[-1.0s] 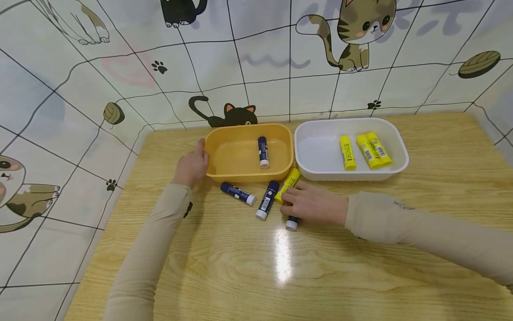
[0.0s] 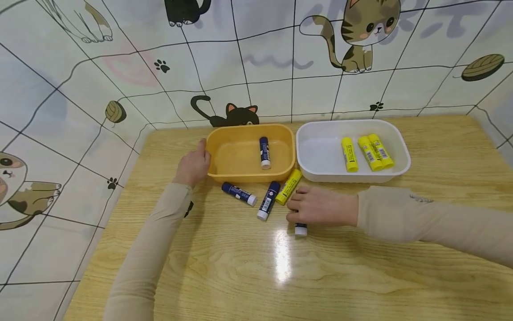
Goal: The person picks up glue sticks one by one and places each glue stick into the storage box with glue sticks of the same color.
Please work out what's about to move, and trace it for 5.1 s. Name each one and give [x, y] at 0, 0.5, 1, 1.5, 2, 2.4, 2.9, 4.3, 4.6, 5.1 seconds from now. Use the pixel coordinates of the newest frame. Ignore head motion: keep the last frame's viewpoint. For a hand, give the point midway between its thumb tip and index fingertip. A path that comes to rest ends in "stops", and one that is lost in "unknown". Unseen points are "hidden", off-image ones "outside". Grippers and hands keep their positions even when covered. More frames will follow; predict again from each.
dark blue glue stick: [301, 219] [300, 212] [295, 184] [290, 163] [280, 159] [278, 157] [276, 159] hidden [272, 154] [272, 154]
right hand: [300, 219] [301, 211] [295, 181] [294, 165] [282, 159] [280, 159] [275, 163] [264, 164] [265, 169] [270, 179]

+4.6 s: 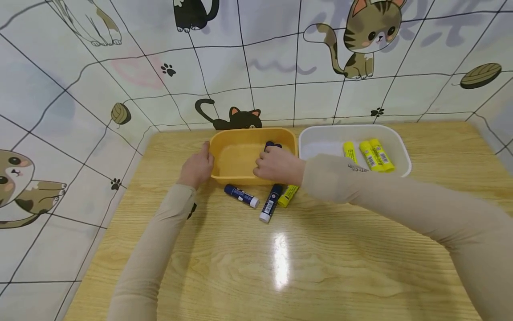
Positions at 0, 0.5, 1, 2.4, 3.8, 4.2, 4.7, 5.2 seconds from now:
yellow glue stick: [289, 193] [289, 193] [289, 193] [290, 195] [300, 211] [312, 203] [327, 197] [338, 181]
right hand: [268, 171] [273, 181] [279, 187] [290, 192] [296, 209] [310, 204] [326, 196] [338, 175]

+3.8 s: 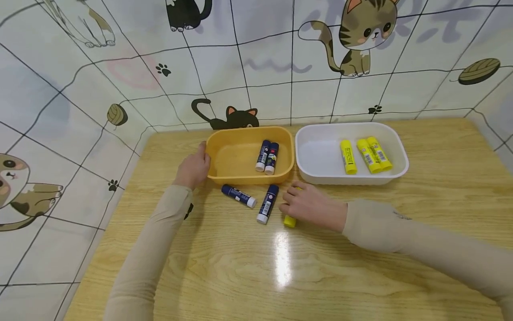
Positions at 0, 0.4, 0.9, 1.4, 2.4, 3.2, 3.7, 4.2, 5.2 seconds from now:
yellow glue stick: [293, 211] [304, 203] [317, 197] [328, 181] [329, 157] [332, 159] stops
right hand: [293, 208] [306, 203] [323, 195] [334, 174] [336, 155] [336, 164] [335, 163] [330, 164] [325, 170]

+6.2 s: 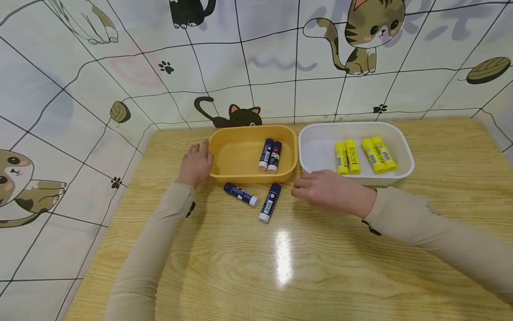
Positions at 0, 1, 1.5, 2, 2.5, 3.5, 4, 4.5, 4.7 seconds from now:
dark blue glue stick: [270, 202] [270, 202] [269, 204] [266, 204] [268, 209] [260, 204] [259, 192] [252, 177] [249, 171]
right hand: [304, 196] [283, 206] [271, 205] [266, 204] [268, 208] [261, 202] [263, 188] [257, 174] [253, 167]

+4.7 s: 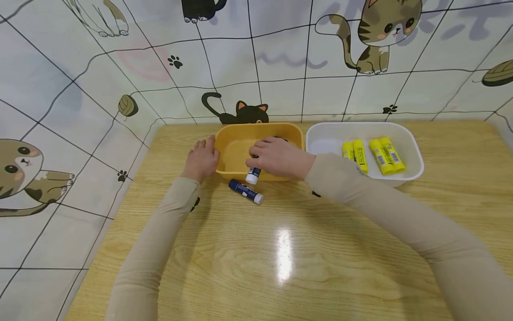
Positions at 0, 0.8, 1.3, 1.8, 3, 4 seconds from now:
dark blue glue stick: [256, 169] [251, 156] [255, 155] [250, 152] [260, 152] [270, 150]
right hand: [259, 164] [252, 152] [260, 155] [254, 150] [260, 149] [249, 162]

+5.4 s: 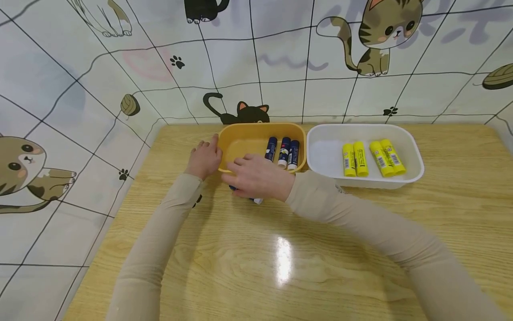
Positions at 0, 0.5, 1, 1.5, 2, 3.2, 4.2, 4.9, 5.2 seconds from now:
dark blue glue stick: [246, 193] [245, 193] [245, 192] [244, 192] [243, 192] [238, 201] [240, 186] [241, 166] [241, 154]
right hand: [235, 187] [235, 194] [239, 193] [244, 188] [244, 188] [237, 200] [241, 188] [242, 167] [242, 154]

